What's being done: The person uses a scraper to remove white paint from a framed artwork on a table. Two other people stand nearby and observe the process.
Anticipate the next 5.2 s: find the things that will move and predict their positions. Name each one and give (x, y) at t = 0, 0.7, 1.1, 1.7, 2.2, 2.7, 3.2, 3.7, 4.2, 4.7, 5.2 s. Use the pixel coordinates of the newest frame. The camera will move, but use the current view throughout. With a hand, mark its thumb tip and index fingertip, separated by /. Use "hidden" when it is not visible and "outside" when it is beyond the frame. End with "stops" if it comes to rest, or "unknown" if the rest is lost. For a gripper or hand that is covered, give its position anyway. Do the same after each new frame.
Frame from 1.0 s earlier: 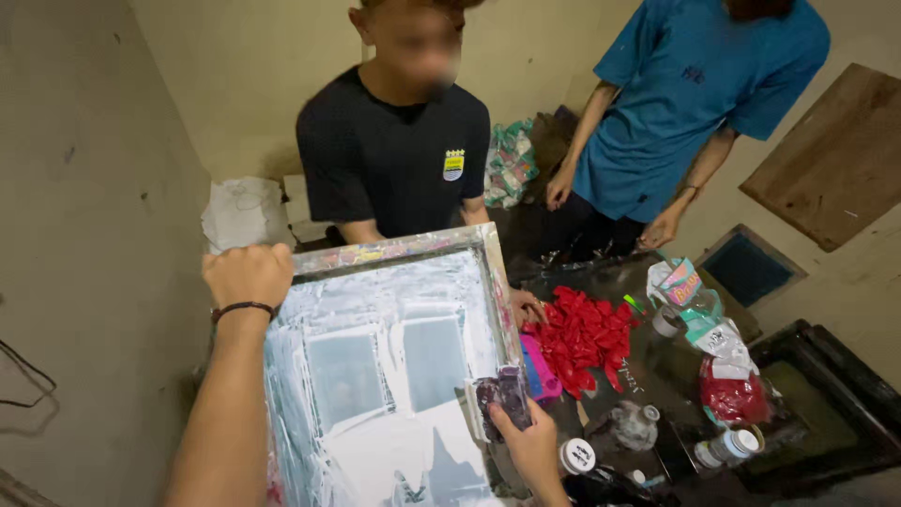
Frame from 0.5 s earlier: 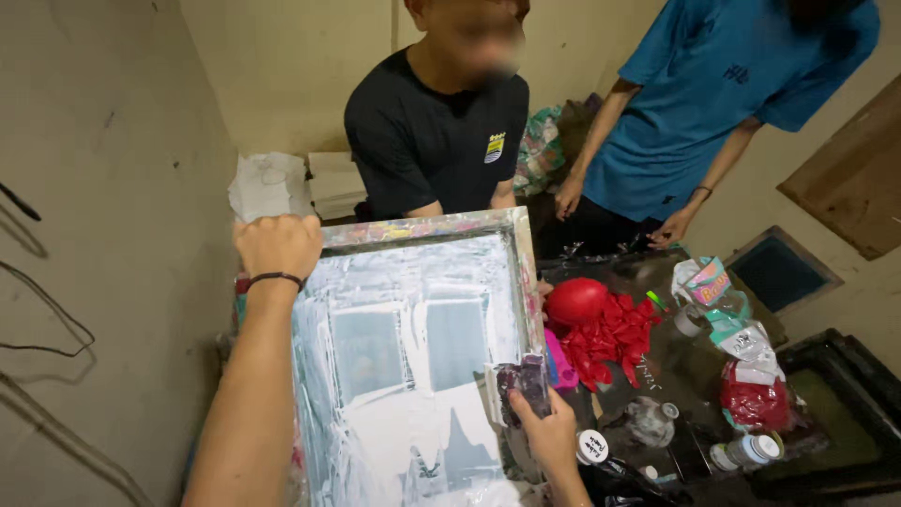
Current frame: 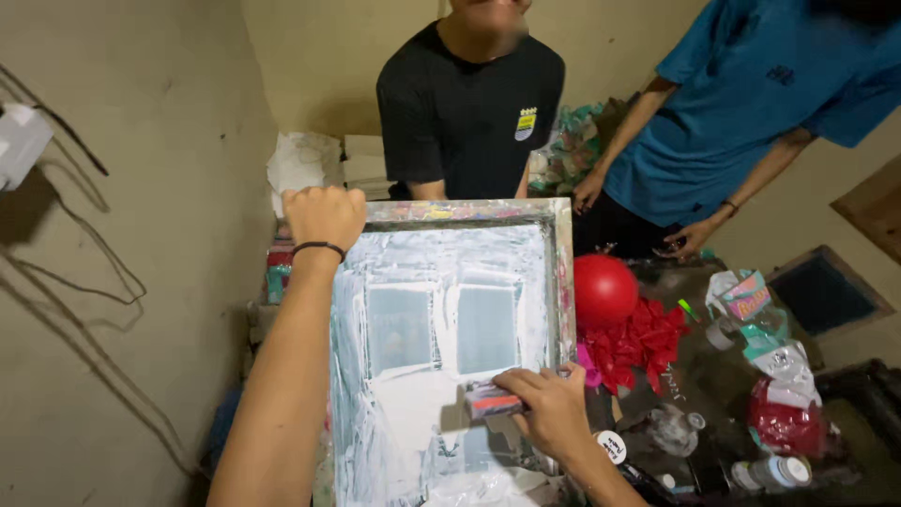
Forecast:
small squeegee scraper: (493, 400) (470, 295) (460, 312) (404, 398) (389, 297) (384, 338) (415, 368) (550, 372) (541, 374) stops
left hand: (347, 195)/(340, 212) (358, 203)/(349, 220) (365, 239)/(355, 254) (362, 207)/(357, 220) (363, 194)/(352, 212) (371, 246)/(360, 258) (362, 216)/(352, 230) (346, 201)/(339, 223) stops
right hand: (508, 410)/(495, 379) (489, 305)/(480, 287) (477, 312)/(477, 306) (435, 390)/(423, 374) (416, 304)/(407, 287) (404, 341)/(402, 326) (437, 379)/(428, 355) (550, 376)/(554, 375) (540, 377)/(546, 379) stops

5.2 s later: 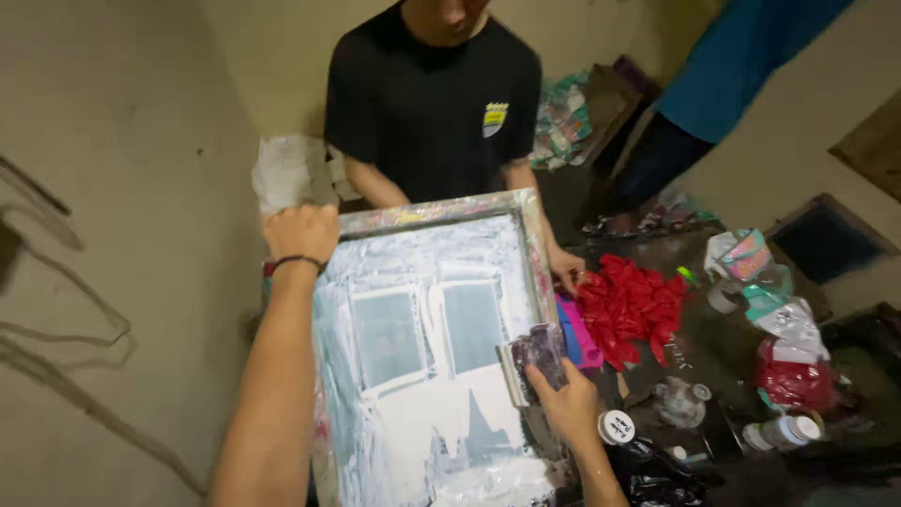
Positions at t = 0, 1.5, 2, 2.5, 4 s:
small squeegee scraper: (532, 363) (512, 380) (461, 302) (454, 283) (379, 301)
left hand: (323, 208)/(315, 227) (323, 208)/(317, 231) (328, 196)/(320, 215) (342, 222)/(334, 239) (341, 211)/(332, 228)
right hand: (530, 370)/(542, 375) (510, 389)/(515, 369) (489, 306)/(481, 294) (469, 293)/(460, 275) (403, 312)/(390, 293)

